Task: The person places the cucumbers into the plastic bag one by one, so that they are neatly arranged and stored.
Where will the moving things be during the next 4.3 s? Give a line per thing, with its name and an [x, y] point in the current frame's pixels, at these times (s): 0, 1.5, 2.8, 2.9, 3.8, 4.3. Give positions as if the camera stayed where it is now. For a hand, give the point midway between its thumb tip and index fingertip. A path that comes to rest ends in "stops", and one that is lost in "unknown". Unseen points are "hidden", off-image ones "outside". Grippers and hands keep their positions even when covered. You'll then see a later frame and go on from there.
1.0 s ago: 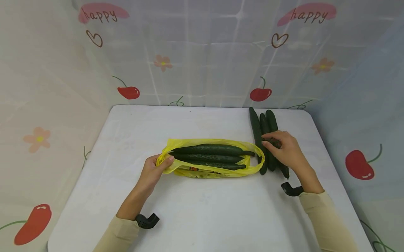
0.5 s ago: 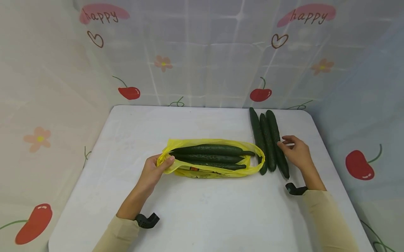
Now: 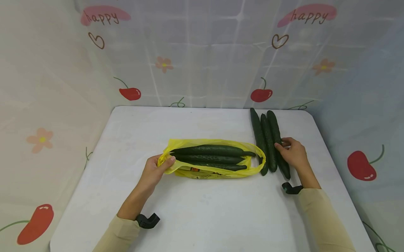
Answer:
long dark green cucumber: [278, 144] [278, 140] [215, 158] [212, 158] stops
right hand: [281, 141] [287, 145] [243, 159] [238, 159] [214, 160] [214, 159]

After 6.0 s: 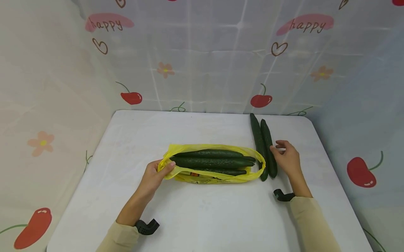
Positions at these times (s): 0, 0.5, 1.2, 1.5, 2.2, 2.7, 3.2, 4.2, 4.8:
shorter dark green cucumber: [269, 148] [269, 147] [272, 148] [276, 148] [280, 141] [281, 143] [271, 143] [210, 153] [209, 154]
left hand: [176, 167] [176, 167] [172, 155] [177, 147] [176, 139] [177, 137] [177, 136] [173, 131] [173, 131]
right hand: [276, 144] [273, 146] [276, 146] [280, 146] [287, 148] [290, 150] [281, 150] [230, 156] [213, 153]

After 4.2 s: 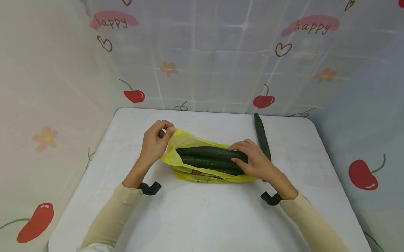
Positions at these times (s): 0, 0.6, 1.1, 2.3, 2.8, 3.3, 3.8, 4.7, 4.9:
long dark green cucumber: [264, 145] [264, 145] [264, 145] [264, 145] [265, 145] [273, 144] [267, 137] [223, 157] [211, 159]
left hand: [176, 129] [176, 130] [177, 133] [179, 167] [176, 170] stops
right hand: [232, 155] [215, 153] [215, 154] [266, 144] [269, 143] [279, 144] [281, 145] [244, 159] [231, 160]

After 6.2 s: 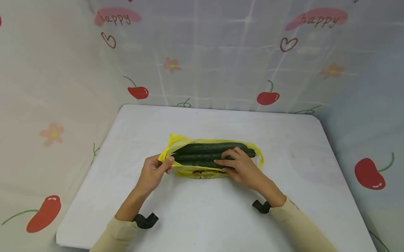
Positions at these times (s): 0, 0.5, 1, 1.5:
long dark green cucumber: [212, 156] [212, 156] [212, 156] [224, 149]
left hand: [175, 164] [176, 164] [176, 163] [171, 152]
right hand: [221, 167] [235, 162] [258, 165] [273, 148]

